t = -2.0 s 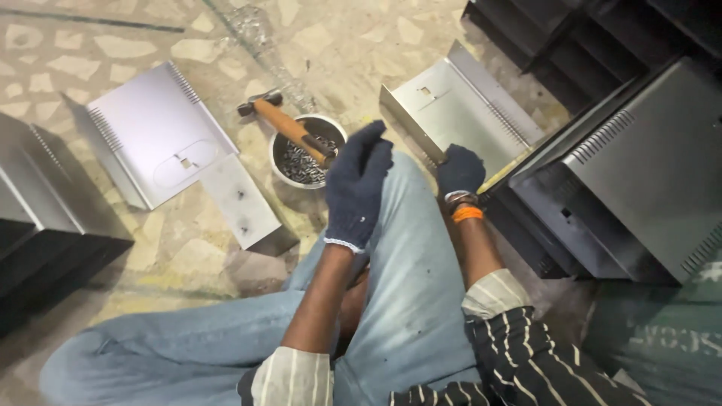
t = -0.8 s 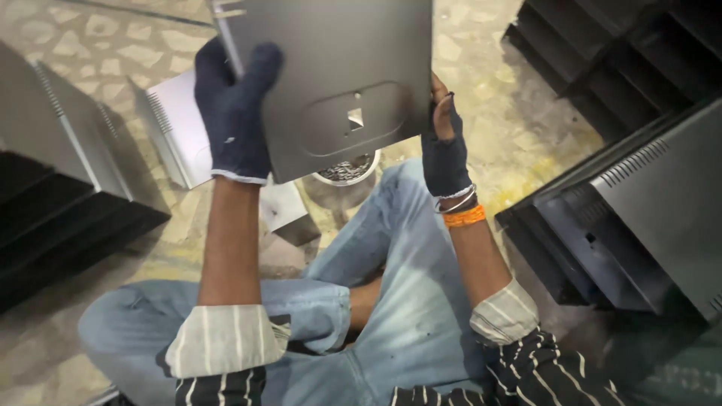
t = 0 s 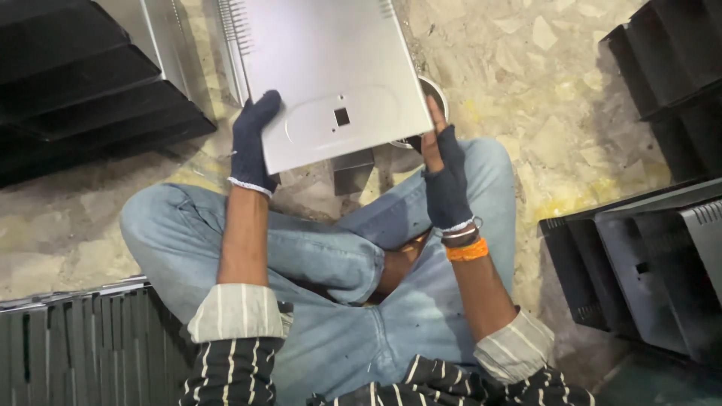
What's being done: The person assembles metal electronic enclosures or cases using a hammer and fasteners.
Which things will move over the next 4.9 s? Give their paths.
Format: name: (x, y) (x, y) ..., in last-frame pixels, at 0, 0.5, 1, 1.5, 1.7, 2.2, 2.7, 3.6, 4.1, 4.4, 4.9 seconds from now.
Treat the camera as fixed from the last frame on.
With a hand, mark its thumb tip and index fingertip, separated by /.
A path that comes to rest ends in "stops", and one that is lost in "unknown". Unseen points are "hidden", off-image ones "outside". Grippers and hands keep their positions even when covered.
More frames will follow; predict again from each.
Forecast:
silver vented metal cover: (329, 65) (331, 79) (334, 81) (334, 81) (336, 80) (334, 78) (334, 76) (337, 67) (331, 71) (333, 68) (328, 70)
wooden-handled hammer: (428, 85) (428, 85) (428, 85) (428, 85) (428, 85) (428, 85) (428, 85) (422, 95) (452, 18) (459, 89) (402, 145)
left hand: (270, 96)/(277, 87) (283, 111)/(281, 89) (284, 112)/(280, 89) (286, 112)/(282, 88) stops
right hand: (428, 132)/(431, 97) (420, 145)/(424, 115) (422, 144)/(424, 114) (422, 143)/(424, 113) (422, 143)/(424, 114) (421, 143)/(426, 115) (422, 141)/(426, 114) (415, 74)/(430, 69) (447, 61)/(445, 50) (435, 137)/(447, 122) (392, 188)/(419, 171)

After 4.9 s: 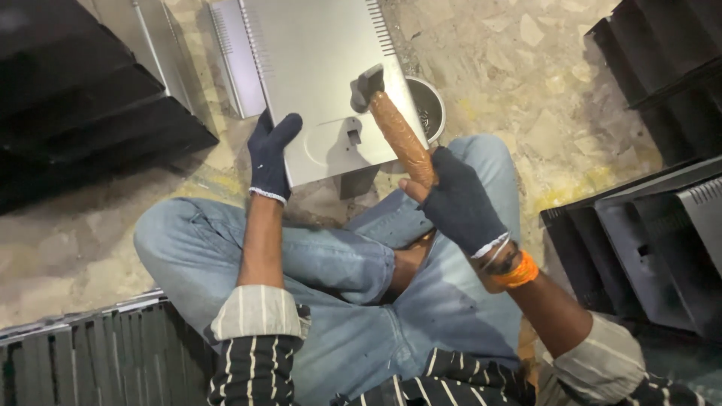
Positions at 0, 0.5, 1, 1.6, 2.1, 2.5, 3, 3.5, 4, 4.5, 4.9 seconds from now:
silver vented metal cover: (329, 81) (331, 85) (330, 84) (330, 86) (331, 87) (333, 91) (332, 86) (333, 89) (334, 88) (311, 20) (297, 13)
wooden-handled hammer: (406, 147) (395, 181) (502, 112) (426, 152) (535, 92) (483, 99) (419, 125) (409, 84) (396, 72) stops
left hand: (296, 121)/(292, 99) (297, 122)/(291, 102) (299, 124)/(292, 104) (300, 123)/(294, 104) (301, 128)/(294, 108) (300, 127)/(295, 109) (301, 129)/(295, 109) (295, 130)/(291, 114) (296, 128)/(292, 112) (264, 58)/(264, 46) (267, 90)/(241, 67)
right hand: (401, 188)/(424, 170) (393, 209)/(415, 196) (426, 191)/(441, 171) (429, 187)/(436, 172) (454, 141)/(462, 130) (444, 126)/(453, 130) (409, 158)/(432, 160) (398, 84)/(397, 70) (404, 113)/(403, 117) (385, 41)/(387, 35) (343, 68)/(342, 51)

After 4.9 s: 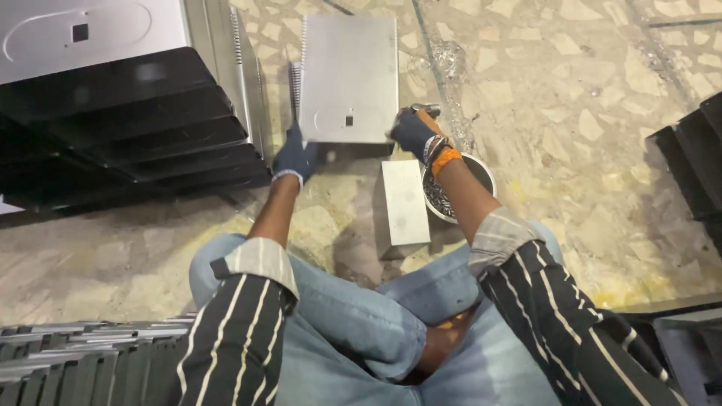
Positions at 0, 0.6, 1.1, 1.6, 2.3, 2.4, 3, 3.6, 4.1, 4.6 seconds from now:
silver vented metal cover: (350, 79) (351, 90) (333, 96) (325, 110) stops
left hand: (312, 139)/(293, 116) (315, 130)/(320, 113) (314, 146)/(313, 144) (344, 173)/(345, 165) (352, 196)/(347, 173) (351, 194)/(346, 172) (358, 182)/(358, 165) (346, 189)/(352, 175) stops
right hand: (383, 129)/(385, 115) (389, 154)/(381, 124) (379, 152)/(377, 119) (417, 190)/(419, 180) (417, 189)/(420, 186) (416, 186)/(419, 185) (405, 189)/(410, 181) (393, 223)/(390, 216) (388, 225)/(380, 204) (411, 198)/(401, 193)

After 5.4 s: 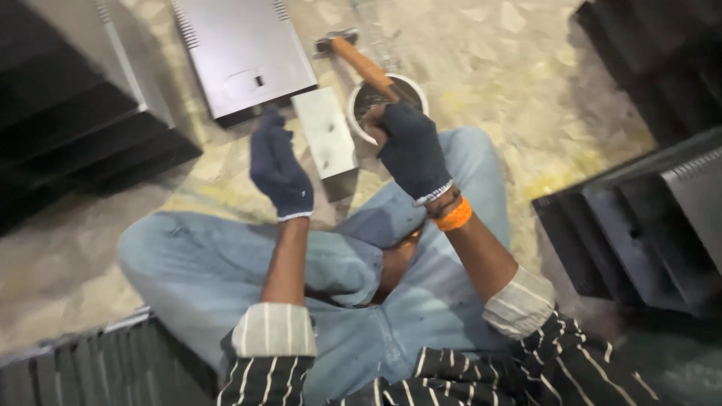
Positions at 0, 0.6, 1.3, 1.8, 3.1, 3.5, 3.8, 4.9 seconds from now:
silver vented metal cover: (697, 209) (697, 209) (697, 209) outside outside outside (642, 183) (292, 141)
stack of dark metal covers: (632, 235) (632, 235) (621, 267) (609, 238) (558, 119) stops
left hand: (277, 132)/(278, 115) (570, 190)/(604, 161) (568, 208)/(588, 191) (563, 185)/(558, 185) (630, 148)/(616, 158) (580, 176)/(578, 161) (409, 166)/(417, 158) (226, 176)/(229, 153)
right hand: (373, 130)/(373, 119) (567, 237)/(567, 238) (609, 316)/(618, 309) (582, 283)/(606, 294) (704, 186)/(713, 183) outside (703, 183)/(677, 172) (420, 183)/(410, 154)

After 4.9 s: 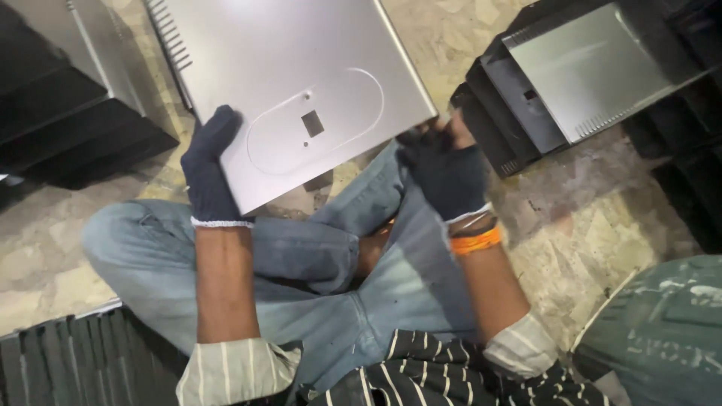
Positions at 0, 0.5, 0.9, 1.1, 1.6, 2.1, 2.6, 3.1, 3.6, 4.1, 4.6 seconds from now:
wooden-handled hammer: (355, 73) (355, 73) (355, 73) (355, 73) (355, 73) (355, 73) (355, 73) (355, 73) (355, 73) (355, 73) (340, 8)
silver vented metal cover: (296, 85) (273, 67) (281, 77) (284, 82) (283, 85) (281, 84) (279, 72) (279, 73) (280, 72) (274, 59) (274, 60)
left hand: (226, 120)/(228, 101) (180, 58)/(180, 32) (235, 108)/(208, 77) (239, 116)/(222, 90) (238, 117)/(221, 89) (238, 118)/(220, 91) (242, 117)/(228, 96) (241, 116)/(228, 95) (244, 117)/(232, 98) (242, 112)/(230, 92) (240, 114)/(227, 93)
right hand: (423, 132)/(414, 103) (354, 58)/(360, 14) (355, 111)/(361, 79) (354, 116)/(360, 81) (352, 116)/(359, 80) (352, 115)/(359, 78) (357, 108)/(357, 78) (357, 108)/(359, 76) (358, 108)/(358, 76) (368, 61)/(378, 59) (370, 61)/(375, 51)

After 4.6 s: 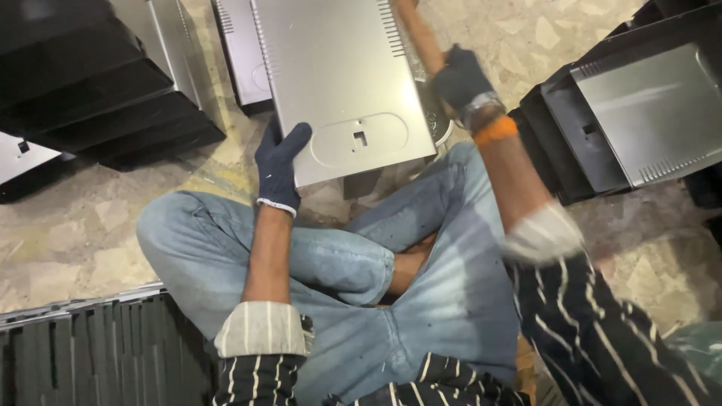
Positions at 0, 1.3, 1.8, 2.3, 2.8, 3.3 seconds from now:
wooden-handled hammer: (424, 43) (382, 202) (389, 216) (401, 191) (426, 158) (436, 100)
silver vented metal cover: (342, 81) (348, 104) (347, 106) (342, 92) (346, 92) (333, 97)
left hand: (304, 129)/(293, 108) (312, 134)/(296, 113) (310, 136)/(297, 117) (312, 135)/(299, 114) (314, 134)/(300, 114) (297, 143)/(294, 122)
right hand: (428, 88)/(434, 78) (405, 211)/(428, 194) (402, 218)/(424, 213) (415, 195)/(432, 190) (424, 173)/(443, 175) (424, 103)/(440, 93)

